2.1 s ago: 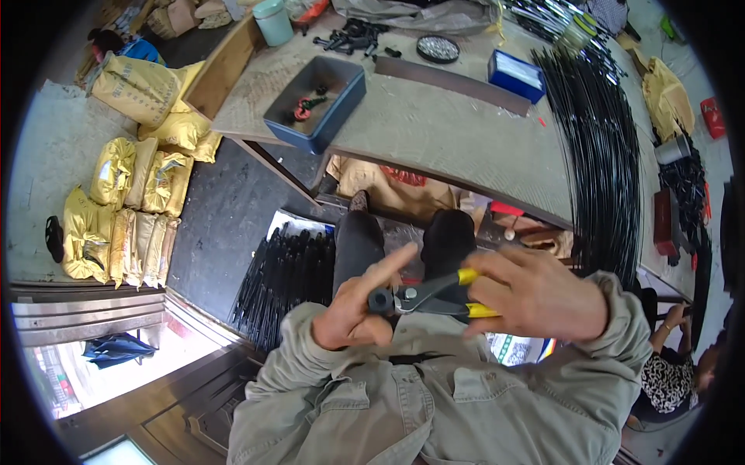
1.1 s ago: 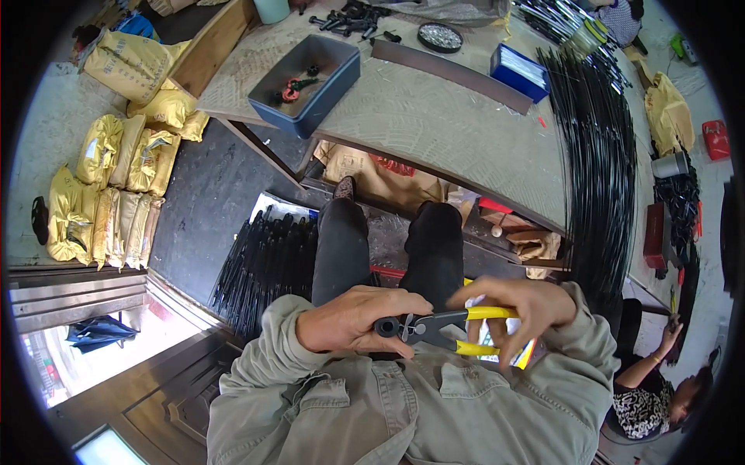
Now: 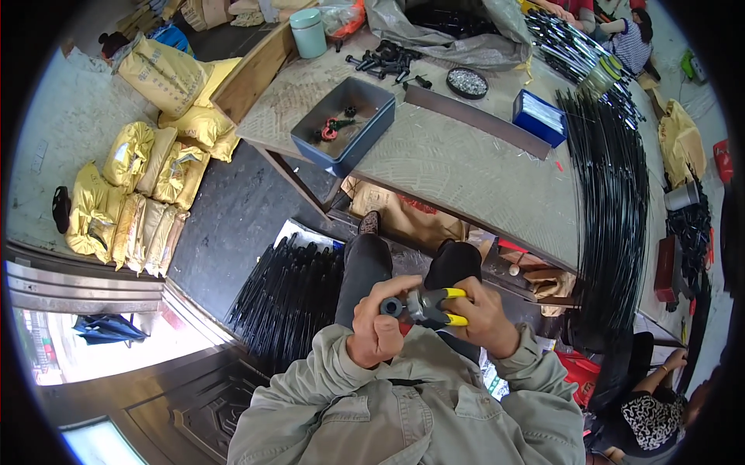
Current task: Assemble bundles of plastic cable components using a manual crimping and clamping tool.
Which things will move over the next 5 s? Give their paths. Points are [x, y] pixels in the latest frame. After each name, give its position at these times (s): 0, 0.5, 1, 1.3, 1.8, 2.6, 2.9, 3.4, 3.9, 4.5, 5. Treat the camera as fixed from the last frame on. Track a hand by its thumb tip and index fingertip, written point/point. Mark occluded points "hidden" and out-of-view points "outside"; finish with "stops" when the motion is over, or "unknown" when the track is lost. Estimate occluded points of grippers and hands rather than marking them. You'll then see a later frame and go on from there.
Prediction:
yellow-handled end-cutting pliers: [438, 307] [487, 82] [473, 70] [478, 65] [498, 92] [490, 271] [434, 273] [490, 272] [477, 268] [417, 293] [411, 295]
black rib bundle with round cap: [391, 308] [383, 307] [398, 307] [382, 296] [360, 300] [387, 322] [392, 317] [374, 313] [357, 310] [325, 299] [339, 305]
small metal pin: hidden hidden hidden hidden hidden [415, 296] [407, 303] [395, 313] [381, 309] [338, 297] hidden
left hand: [391, 316]/[408, 277] [373, 316]/[410, 284] [395, 316]/[426, 285] [372, 307]/[414, 278] [344, 305]/[392, 279] [380, 336]/[412, 297] [383, 327]/[411, 293] [360, 321]/[395, 293] [338, 322]/[381, 294] [303, 304]/[355, 288] [318, 312]/[366, 290]
right hand: [447, 316]/[444, 301] [480, 100]/[488, 97] [473, 80]/[479, 75] [477, 76]/[482, 71] [489, 125]/[487, 132] [420, 305]/[430, 297] [422, 297]/[425, 288] [388, 316]/[394, 305] [373, 310]/[378, 300] [426, 298]/[415, 283] [454, 283]/[428, 254]

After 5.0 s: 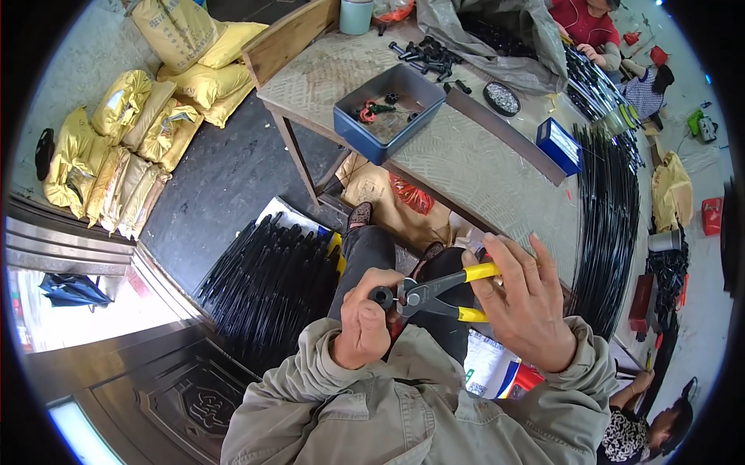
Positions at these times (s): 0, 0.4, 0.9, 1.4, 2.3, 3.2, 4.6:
yellow-handled end-cutting pliers: [445, 295] [449, 297] [462, 320] [454, 303] [546, 201] stops
black rib bundle with round cap: [381, 299] [384, 305] [387, 307] [392, 304] [298, 250] hidden hidden
bunch of hinged black ribs: hidden hidden hidden hidden hidden [578, 224] [657, 220]
left hand: [368, 307]/[402, 285] [374, 314]/[403, 272] [373, 315]/[417, 293] [365, 314]/[398, 268] [306, 246]/[298, 232] [516, 315]/[527, 308] [586, 291]/[599, 263]
right hand: [493, 289]/[478, 258] [507, 302]/[499, 278] [498, 339]/[483, 327] [496, 316]/[482, 300] [597, 258]/[599, 262] [585, 208]/[598, 203] [704, 166]/[709, 164]

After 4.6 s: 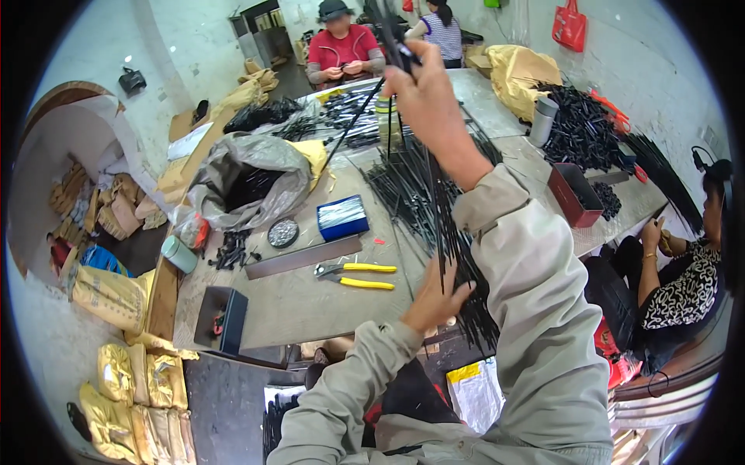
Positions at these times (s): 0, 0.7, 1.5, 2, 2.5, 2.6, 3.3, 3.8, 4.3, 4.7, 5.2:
bunch of hinged black ribs: [435, 174] [296, 186] [266, 274] [278, 283] [265, 321] [283, 330] [314, 250] [304, 284] [319, 316] [310, 314] [309, 310]
left hand: [470, 287]/[457, 254] [289, 202]/[314, 193] [266, 282]/[284, 242] [282, 286]/[289, 240] [261, 305]/[243, 277] [277, 308]/[267, 278] [315, 310]/[320, 306] [282, 270]/[282, 247] [330, 346]/[324, 302] [326, 344]/[317, 301] [323, 343]/[317, 303]
right hand: [387, 76]/[404, 55] [298, 194]/[300, 135] [305, 314]/[297, 309] [302, 325]/[294, 326] [309, 375]/[295, 368] [313, 393]/[297, 384] [317, 353]/[310, 352] [327, 361]/[317, 359] [348, 351]/[342, 337] [454, 318]/[436, 341] [355, 419]/[349, 421]

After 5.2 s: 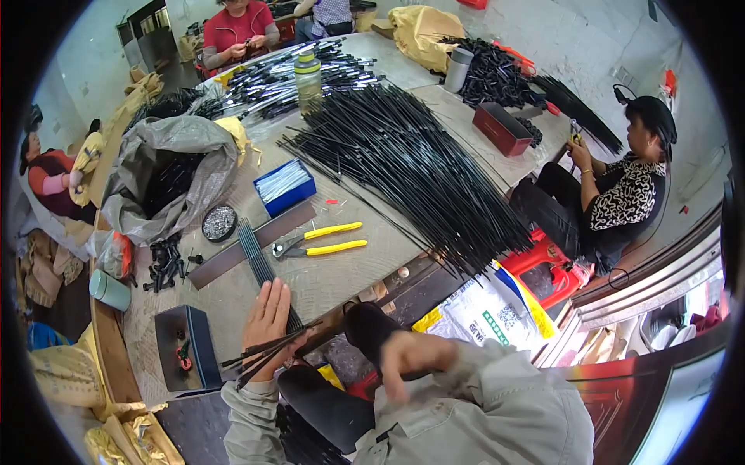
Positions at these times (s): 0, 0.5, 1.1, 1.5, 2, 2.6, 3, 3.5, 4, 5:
thin silver wire: hidden hidden hidden [238, 219] [255, 230] [254, 223] stops
left hand: [304, 331]/[284, 288] [307, 332]/[282, 285] [284, 324]/[282, 282] [284, 326]/[281, 285] [279, 324]/[280, 290] [277, 325]/[279, 288] unknown
right hand: [393, 393]/[385, 400] [268, 180]/[280, 193] [284, 164]/[283, 166] [260, 209]/[257, 209] [275, 213]/[272, 215] stops

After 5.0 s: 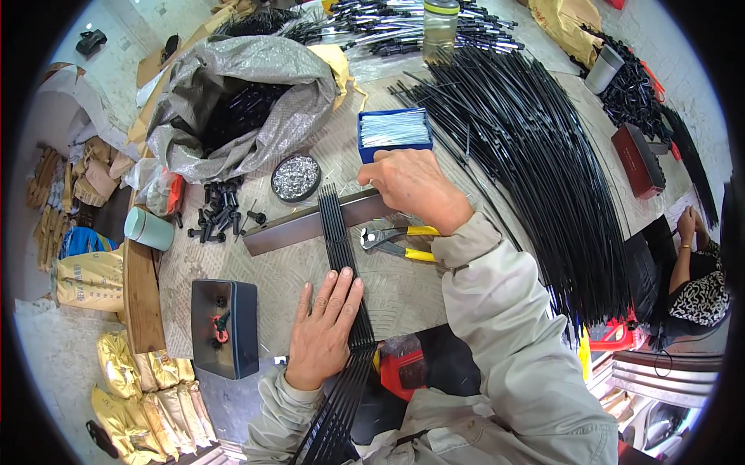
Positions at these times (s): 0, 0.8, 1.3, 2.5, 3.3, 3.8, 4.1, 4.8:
bunch of hinged black ribs: [355, 308] [352, 308] [357, 312] [364, 320] stops
thin silver wire: [347, 186] [342, 187] [339, 186] [338, 189] [330, 192] hidden hidden hidden
left hand: [342, 323]/[358, 282] [338, 322]/[354, 282] [378, 338]/[359, 283] [380, 344]/[360, 282] [381, 342]/[368, 289] [377, 334]/[358, 281] [382, 345]/[361, 288] [392, 357]/[365, 294]
right hand: [381, 180]/[373, 182] [375, 184]/[368, 185] [372, 181]/[363, 179] [362, 179]/[357, 181] [350, 187]/[347, 189] [371, 149]/[372, 151] [398, 126]/[401, 128] [370, 186]/[363, 187]

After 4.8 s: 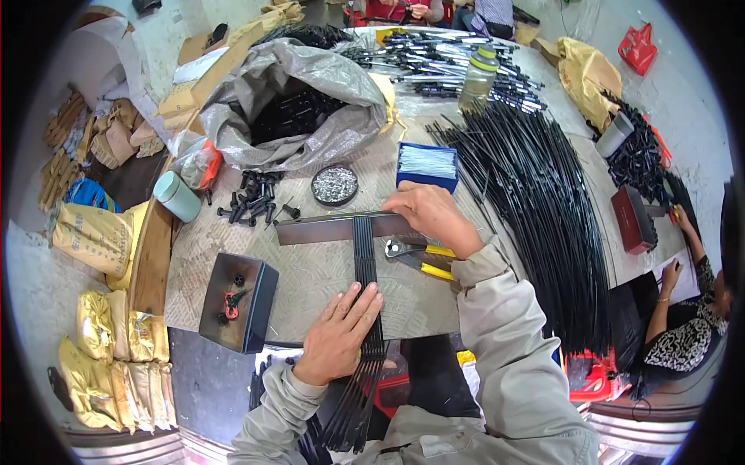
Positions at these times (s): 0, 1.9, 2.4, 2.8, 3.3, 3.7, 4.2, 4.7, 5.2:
bunch of hinged black ribs: [370, 320] hidden [366, 323] [365, 322] [371, 303] [370, 303] [369, 302] [367, 301] [366, 370]
thin silver wire: [370, 213] [361, 211] [353, 211] [363, 210] hidden hidden hidden hidden hidden
right hand: [398, 207]/[392, 207] [392, 210]/[386, 210] [382, 212]/[379, 211] [390, 201]/[387, 198] [435, 158]/[434, 158] [436, 156]/[435, 154] [434, 155]/[433, 155] [467, 269]/[458, 267] [424, 368]/[404, 375]

